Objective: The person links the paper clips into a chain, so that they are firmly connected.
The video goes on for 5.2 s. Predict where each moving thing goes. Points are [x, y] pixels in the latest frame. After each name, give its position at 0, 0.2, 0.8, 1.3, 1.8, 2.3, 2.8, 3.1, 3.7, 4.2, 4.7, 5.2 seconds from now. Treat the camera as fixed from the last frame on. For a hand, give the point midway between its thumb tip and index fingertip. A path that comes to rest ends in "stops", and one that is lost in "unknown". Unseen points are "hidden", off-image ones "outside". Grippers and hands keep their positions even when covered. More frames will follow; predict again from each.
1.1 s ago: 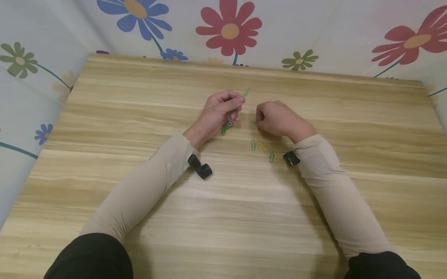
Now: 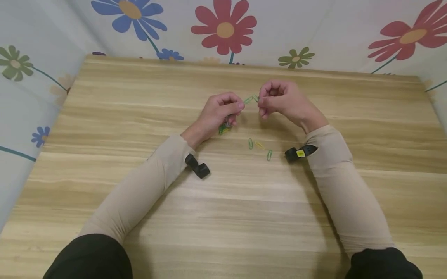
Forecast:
multicolored paper clip chain: [226, 124] [226, 125] [224, 125] [224, 123] [224, 121] [236, 123] [234, 123] [230, 120] [230, 121] [226, 123] [227, 125] [227, 127]
green paper clip: [256, 98] [255, 96] [251, 97] [248, 99] [249, 98] [249, 103] [247, 104] [243, 93] [246, 91] [256, 94] [258, 95] [260, 101]
yellow paper clip: [259, 144] [259, 144] [259, 144] [259, 144] [259, 144] [259, 144] [259, 144] [259, 144] hidden hidden [265, 108] [270, 95]
left hand: [238, 107] [239, 107] [237, 107] [236, 104] [230, 102] [241, 106] [240, 111] [235, 103] [237, 101] [243, 102] [247, 103] [249, 107]
right hand: [254, 103] [251, 98] [248, 97] [247, 99] [248, 98] [247, 97] [246, 97] [252, 119] [259, 146] [258, 147] [260, 108] [264, 98]

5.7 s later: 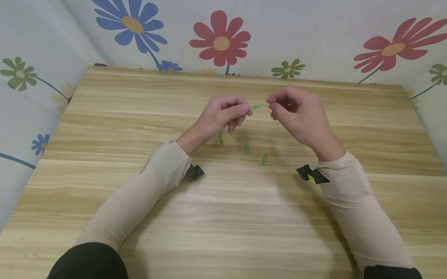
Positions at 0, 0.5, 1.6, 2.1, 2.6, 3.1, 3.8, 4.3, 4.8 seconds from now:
multicolored paper clip chain: [224, 134] [240, 134] [229, 126] [230, 129] [232, 133] [237, 138] [233, 134] [245, 139] [236, 140]
yellow paper clip: [267, 105] [261, 114] [254, 101] [254, 107] [261, 115] [261, 116] [257, 115] [259, 130] hidden
green paper clip: [265, 160] [265, 160] hidden [263, 128] [270, 114] [268, 115] [267, 116] [267, 122] [264, 118]
left hand: [244, 112] [249, 118] [241, 108] [243, 111] [248, 115] [250, 118] [244, 118] [256, 128] [250, 125]
right hand: [264, 105] [260, 111] [258, 155] [260, 127] [269, 116] [265, 118] stops

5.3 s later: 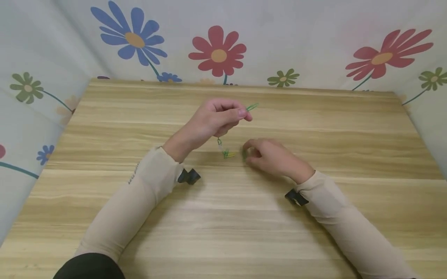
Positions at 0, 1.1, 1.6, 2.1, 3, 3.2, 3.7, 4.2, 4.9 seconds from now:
multicolored paper clip chain: [221, 143] [223, 143] [222, 144] [230, 138] [309, 107] [309, 106] [278, 120] [260, 134] [271, 141]
yellow paper clip: hidden hidden hidden [248, 125] [351, 87] [354, 85] hidden hidden hidden
green paper clip: [251, 107] [252, 113] [252, 113] [261, 121] [367, 80] [369, 78] hidden hidden hidden
green paper clip: [244, 154] [264, 113] [262, 117] [275, 120] [387, 72] [389, 71] [325, 97] [279, 115] [274, 108]
left hand: [243, 118] [241, 121] [241, 119] [243, 134] [244, 135] [240, 135] [226, 106] [231, 101] [252, 114]
right hand: [240, 154] [262, 119] [260, 120] [280, 124] [385, 73] [387, 71] [316, 89] [273, 111] [273, 105]

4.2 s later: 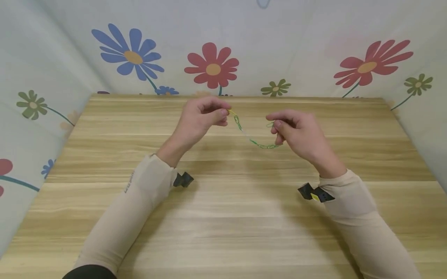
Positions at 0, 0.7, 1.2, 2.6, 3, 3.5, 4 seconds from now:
multicolored paper clip chain: [254, 143] [263, 148] [259, 145] [269, 152] [266, 157] [258, 156] [262, 141]
green paper clip: [270, 124] [263, 118] [256, 124] [268, 115] [273, 115] [257, 135] [257, 129]
left hand: [225, 111] [245, 124] [252, 132] [266, 147] [249, 136] [241, 138] [233, 127]
right hand: [265, 120] [263, 115] [256, 120] [267, 117] [273, 111] [262, 134] [265, 133]

